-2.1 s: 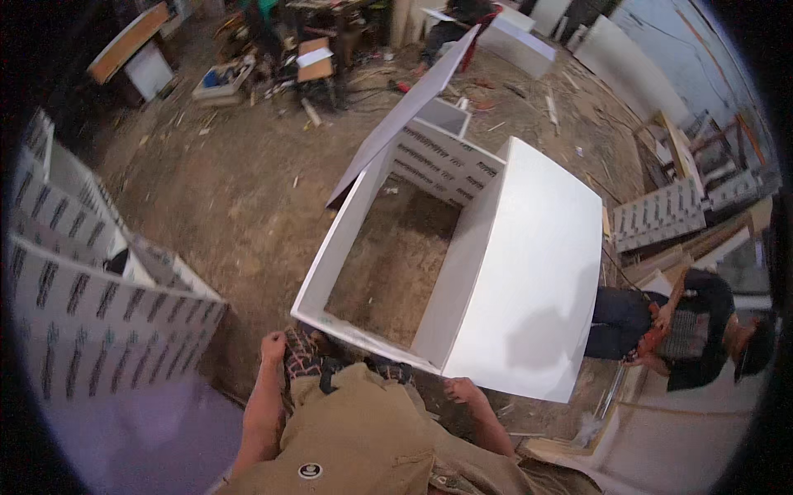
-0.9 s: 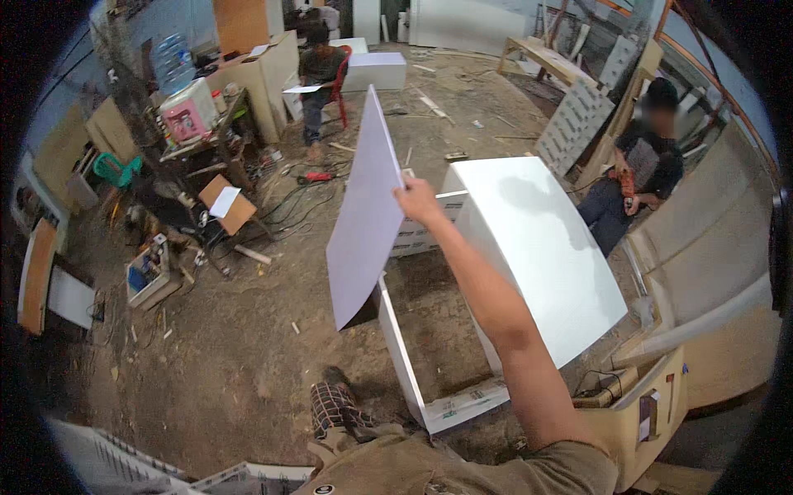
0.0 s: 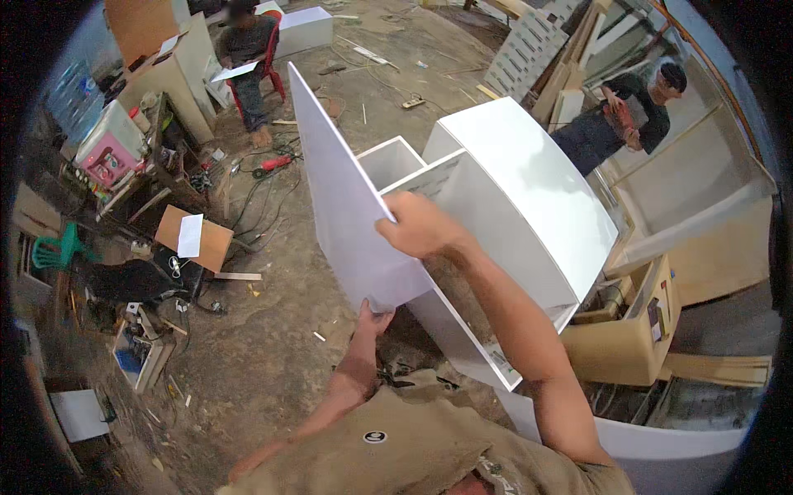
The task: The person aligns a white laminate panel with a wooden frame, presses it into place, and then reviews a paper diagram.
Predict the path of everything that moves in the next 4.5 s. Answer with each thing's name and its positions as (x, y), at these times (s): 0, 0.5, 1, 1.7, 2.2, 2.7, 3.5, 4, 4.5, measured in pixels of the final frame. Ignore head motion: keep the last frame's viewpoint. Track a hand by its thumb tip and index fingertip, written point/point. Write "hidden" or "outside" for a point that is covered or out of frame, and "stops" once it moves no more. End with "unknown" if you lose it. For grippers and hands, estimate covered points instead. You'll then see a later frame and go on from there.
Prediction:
lavender laminate panel: (351, 210) (429, 243) (456, 260) (479, 271) (461, 266) (449, 273) (460, 269) (454, 263) (453, 265)
left hand: (362, 297)/(383, 299) (347, 310)/(361, 309) (389, 289)/(387, 302) (431, 292)/(426, 305) (421, 285)/(414, 298) (420, 286)/(410, 297) (425, 284)/(413, 296) (404, 267)/(394, 276) (399, 255)/(388, 265)
right hand: (382, 224)/(380, 220) (525, 331)/(520, 322) (539, 380)/(531, 391) (540, 392)/(530, 399) (518, 383)/(508, 388) (509, 383)/(500, 392) (517, 369)/(509, 380) (524, 371)/(516, 375) (529, 376)/(519, 379)

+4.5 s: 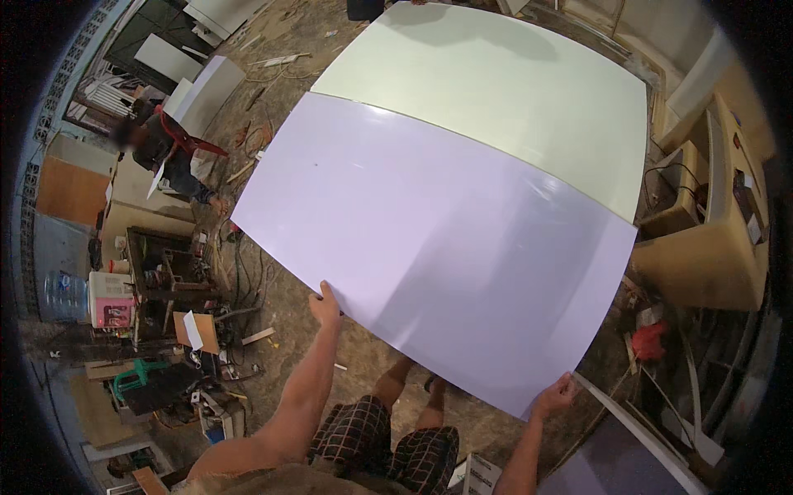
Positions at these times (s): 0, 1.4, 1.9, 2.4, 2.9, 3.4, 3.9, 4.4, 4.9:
lavender laminate panel: (428, 241) (432, 240) (439, 241) (441, 242) (440, 240) (432, 235) (441, 235) (458, 239) (487, 243)
left hand: (324, 281)/(324, 294) (324, 291)/(325, 307) (322, 292)/(324, 306) (320, 290)/(325, 303) (340, 271)/(327, 256) (437, 168)/(431, 145) (525, 182)/(529, 167) (567, 193)/(577, 184) (566, 196)/(580, 183)
right hand: (571, 374)/(561, 378) (575, 369)/(572, 371) (576, 357)/(572, 362) (571, 358)/(564, 370) (579, 326)/(594, 330) (595, 291)/(613, 292) (593, 293)/(612, 295) (586, 294)/(605, 296) (579, 293)/(601, 294)

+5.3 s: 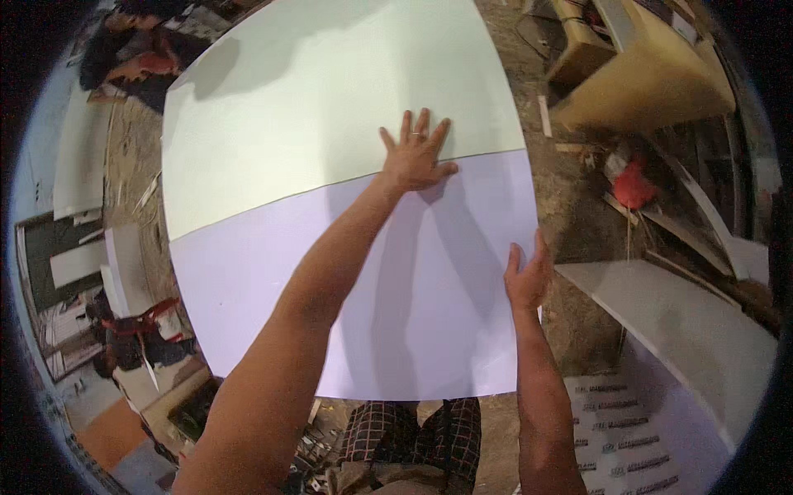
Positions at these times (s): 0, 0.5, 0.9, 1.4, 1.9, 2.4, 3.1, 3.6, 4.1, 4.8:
lavender laminate panel: (357, 291) (329, 302) (330, 292) (305, 293) (276, 291) (294, 293) (333, 284) (381, 289) (388, 289) (362, 286)
left hand: (453, 167)/(443, 122) (464, 174)/(449, 122) (379, 160)/(351, 134) (207, 225)/(189, 232) (201, 226)/(180, 235) (214, 221)/(197, 224) (455, 153)/(429, 118) (504, 158)/(506, 124) (496, 158)/(499, 124) (510, 153)/(509, 117)
right hand: (514, 247)/(539, 232) (518, 245)/(541, 234) (525, 242)/(546, 229) (544, 238)/(569, 223) (541, 241)/(562, 226) (542, 236)/(565, 224) (536, 254)/(558, 241) (510, 256)/(537, 239) (504, 257)/(530, 240) (515, 251)/(539, 239)

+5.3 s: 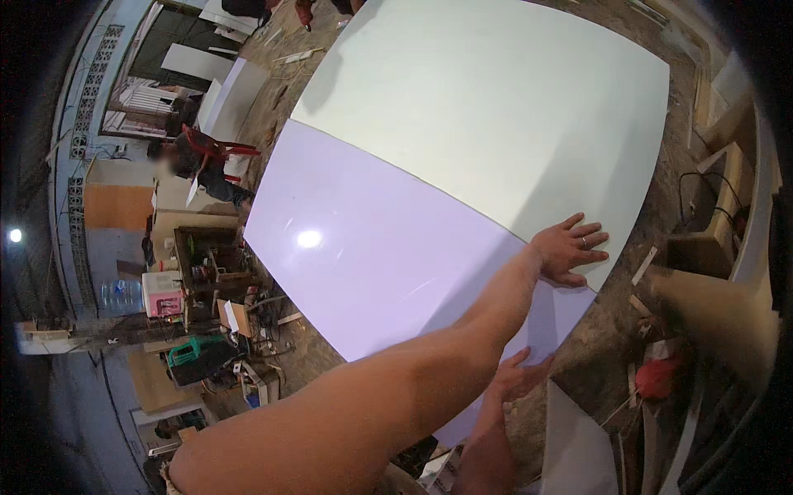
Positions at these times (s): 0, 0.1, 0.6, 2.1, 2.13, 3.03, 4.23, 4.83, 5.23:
left hand: (585, 285)/(609, 257) (590, 287)/(614, 259) (584, 281)/(606, 252) (585, 284)/(609, 254) (590, 286)/(614, 256) (580, 257)/(589, 223) (599, 260)/(608, 241) (584, 259)/(592, 239) (581, 257)/(588, 238)

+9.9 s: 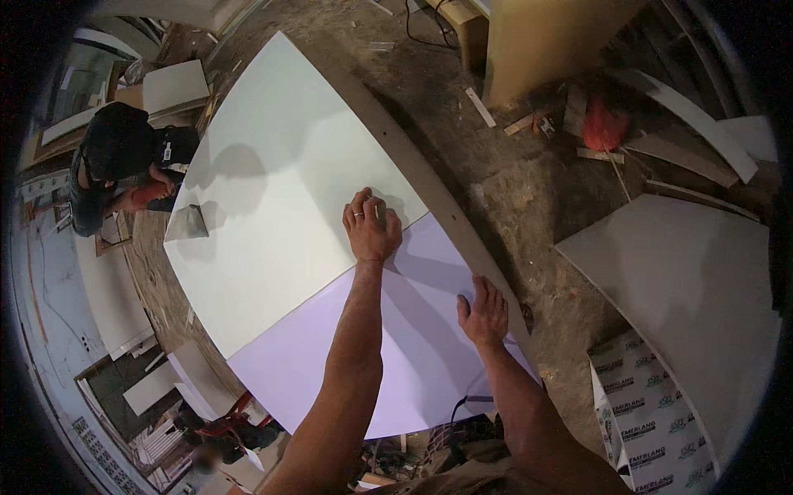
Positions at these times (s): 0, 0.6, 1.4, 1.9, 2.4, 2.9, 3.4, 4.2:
left hand: (388, 212)/(380, 201) (392, 212)/(384, 199) (398, 210)/(387, 199) (396, 210)/(385, 200) (396, 210)/(385, 200) (391, 210)/(382, 197) (390, 211)/(381, 200) (400, 385)/(387, 386)
right hand: (463, 297)/(478, 276) (467, 297)/(482, 274) (472, 292)/(489, 272) (471, 292)/(486, 271) (470, 293)/(486, 273) (466, 294)/(483, 272) (465, 295)/(480, 273) (475, 265)/(490, 243)

